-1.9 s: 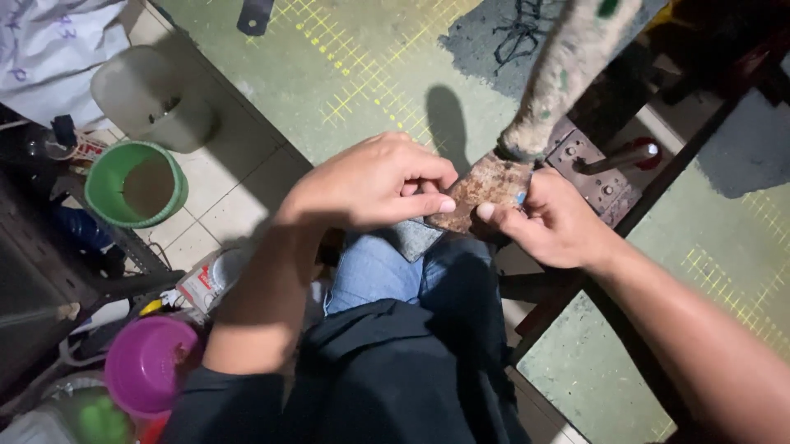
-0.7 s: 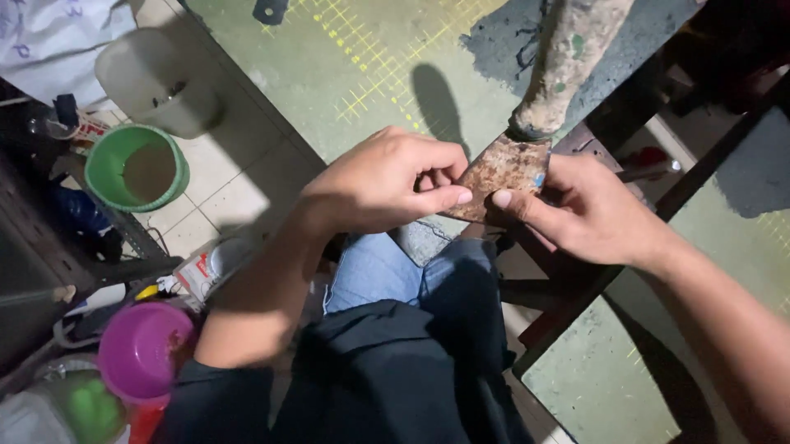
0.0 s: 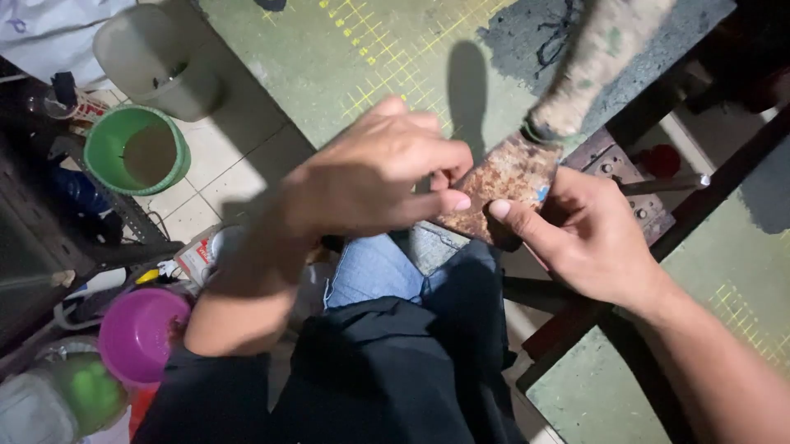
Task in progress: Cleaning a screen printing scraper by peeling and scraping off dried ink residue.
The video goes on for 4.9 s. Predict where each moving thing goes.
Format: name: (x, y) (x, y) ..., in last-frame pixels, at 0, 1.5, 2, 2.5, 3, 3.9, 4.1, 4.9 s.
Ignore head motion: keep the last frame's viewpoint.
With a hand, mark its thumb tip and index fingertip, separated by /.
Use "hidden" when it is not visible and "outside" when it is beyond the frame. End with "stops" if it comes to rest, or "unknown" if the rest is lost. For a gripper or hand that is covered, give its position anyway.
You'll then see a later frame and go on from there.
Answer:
rusty metal scraper with paint-crusted handle: (543, 133) (539, 147) (543, 158) (544, 160) (550, 167) (521, 145) (519, 145) (510, 144)
left hand: (469, 202)/(433, 202) (467, 205)/(430, 201) (469, 218)/(427, 212) (470, 218)/(426, 216) (469, 219)/(434, 217) (449, 202)/(411, 199) stops
right hand: (495, 211)/(525, 228) (492, 221)/(496, 217) (491, 230)/(489, 218) (493, 232)/(495, 224) (493, 236)/(489, 234) (477, 218)/(487, 223) stops

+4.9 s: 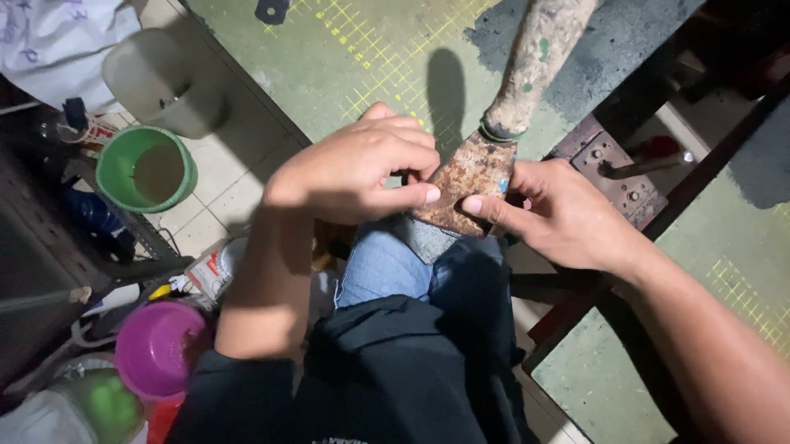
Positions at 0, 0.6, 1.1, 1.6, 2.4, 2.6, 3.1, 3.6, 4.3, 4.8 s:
rusty metal scraper with paint-crusted handle: (499, 132) (529, 138) (523, 149) (480, 86) (507, 110) (470, 86) (457, 101) (457, 111) (446, 110) (451, 117)
left hand: (442, 195)/(405, 194) (462, 200)/(435, 197) (455, 210)/(414, 205) (422, 189)/(405, 203) (447, 182)/(417, 196) (430, 183)/(405, 185) (421, 188)/(386, 195) (422, 197)/(384, 201) (409, 189)/(386, 200) (411, 198)/(387, 208)
right hand: (473, 206)/(487, 213) (497, 208)/(509, 218) (484, 216)/(505, 224) (467, 191)/(456, 183) (481, 195)/(477, 199) (462, 175)/(471, 178) (453, 179)/(463, 181) (452, 190)/(453, 184) (447, 176)/(468, 180) (451, 182)/(459, 184)

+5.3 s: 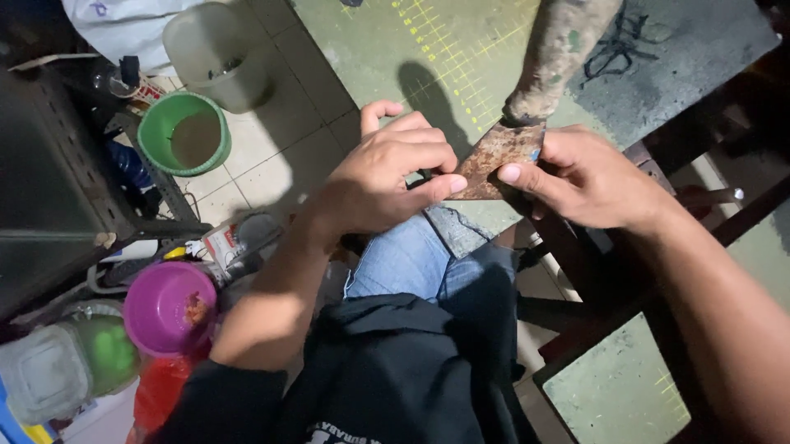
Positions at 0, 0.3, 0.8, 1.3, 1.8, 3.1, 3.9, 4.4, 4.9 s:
rusty metal scraper with paint-crusted handle: (523, 116) (502, 84) (495, 92) (495, 98) (529, 79) (554, 148) (544, 134) (532, 143) (780, 69)
left hand: (460, 179)/(436, 192) (457, 168)/(431, 182) (451, 173)/(427, 181) (450, 181)/(423, 188) (473, 173)/(451, 181) (481, 194)/(456, 195) (468, 184)/(447, 186) (465, 198)/(439, 197) (455, 212)/(469, 186)
right hand: (502, 176)/(484, 168) (494, 165)/(502, 176) (487, 164)/(506, 172) (487, 174)/(510, 179) (502, 164)/(520, 163) (531, 187)/(568, 207) (522, 174)/(553, 194) (513, 184)/(546, 200) (718, 127)/(715, 134)

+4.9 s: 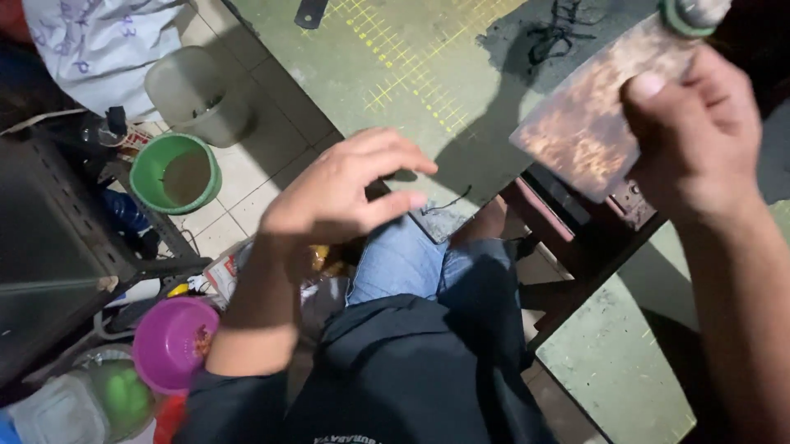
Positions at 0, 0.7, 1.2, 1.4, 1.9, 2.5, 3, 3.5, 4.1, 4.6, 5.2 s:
rusty metal scraper with paint-crusted handle: (676, 27) (751, 15) outside outside (616, 45) (630, 45) (613, 62) (460, 86) (483, 104) (482, 121) (459, 89)
thin dark strip of dried ink: (448, 203) (430, 196) (560, 40) (541, 61) (461, 89) hidden hidden hidden hidden hidden hidden
left hand: (422, 197)/(434, 173) (409, 181)/(396, 193) (558, 21)/(538, 38) (531, 55)/(541, 46) (459, 66)/(442, 66) (560, 26)/(528, 30) (478, 24)/(470, 22) (434, 155)/(413, 157) (446, 163)/(423, 163) (440, 175)/(412, 178) (431, 157)/(404, 158)
right hand: (638, 85)/(639, 93) (710, 65)/(711, 83) (771, 28)/(764, 32) (738, 34)/(744, 64) (581, 100)/(583, 114) (590, 94)/(600, 121) (567, 117)/(551, 127) (460, 129)/(483, 145) (471, 143)/(502, 160) (471, 163)/(522, 167) (455, 130)/(477, 140)

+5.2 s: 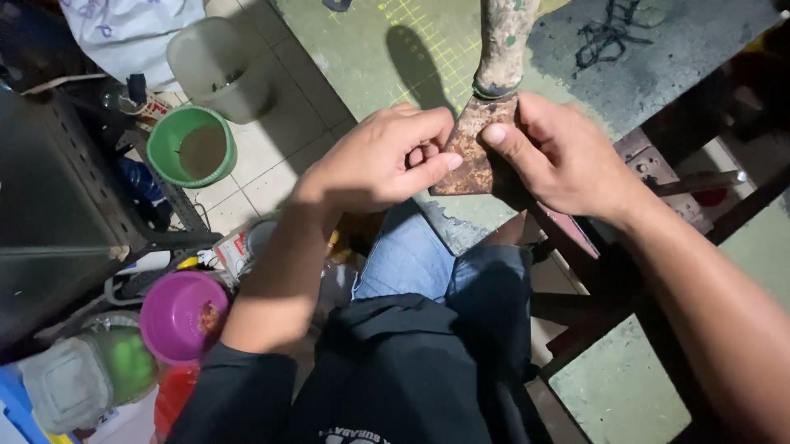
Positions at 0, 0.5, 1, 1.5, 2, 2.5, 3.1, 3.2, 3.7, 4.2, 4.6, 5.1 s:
rusty metal scraper with paint-crusted handle: (495, 90) (493, 114) (496, 107) (590, 85) (543, 137) (533, 125) (492, 67) (498, 79) (480, 89) (477, 91) (471, 100) (474, 87)
left hand: (456, 162)/(427, 161) (452, 178)/(429, 176) (453, 174)/(429, 173) (467, 158)/(462, 145) (478, 190)/(449, 184) (470, 184)/(446, 185) (426, 139)/(415, 141) (441, 160)/(422, 166) (446, 171)/(412, 176) (441, 169)/(405, 178) (434, 172)/(399, 180) (436, 166)/(410, 171)
right hand: (486, 134)/(507, 147) (483, 158)/(513, 170) (488, 156)/(508, 170) (559, 141)/(549, 142) (508, 178)/(535, 200) (507, 171)/(515, 181) (466, 122)/(475, 138) (482, 135)/(479, 139) (473, 133)/(509, 144) (468, 135)/(494, 148) (463, 143)/(509, 159) (465, 139)/(488, 156)

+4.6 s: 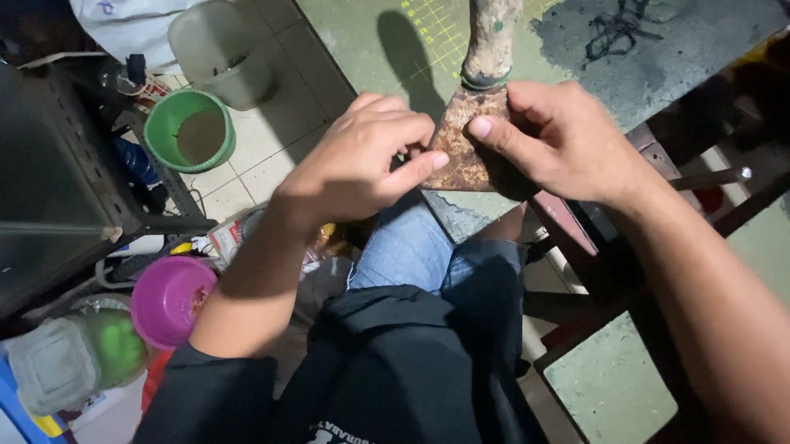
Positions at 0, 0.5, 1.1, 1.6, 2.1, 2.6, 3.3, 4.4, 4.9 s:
rusty metal scraper with paint-crusted handle: (485, 80) (489, 67) (484, 76) (477, 88) (493, 92) (503, 74) (477, 93) (469, 60) (468, 79)
left hand: (444, 153)/(407, 161) (445, 148)/(418, 153) (440, 152)/(415, 158) (439, 155)/(408, 160) (439, 164)/(421, 180) (456, 155)/(436, 150) (435, 156)/(408, 158) (438, 147)/(404, 148) (437, 156)/(403, 158)
right hand: (474, 126)/(520, 144) (477, 121)/(498, 140) (472, 127)/(506, 147) (467, 132)/(508, 147) (547, 142)/(500, 86) outside outside/(495, 26) outside outside

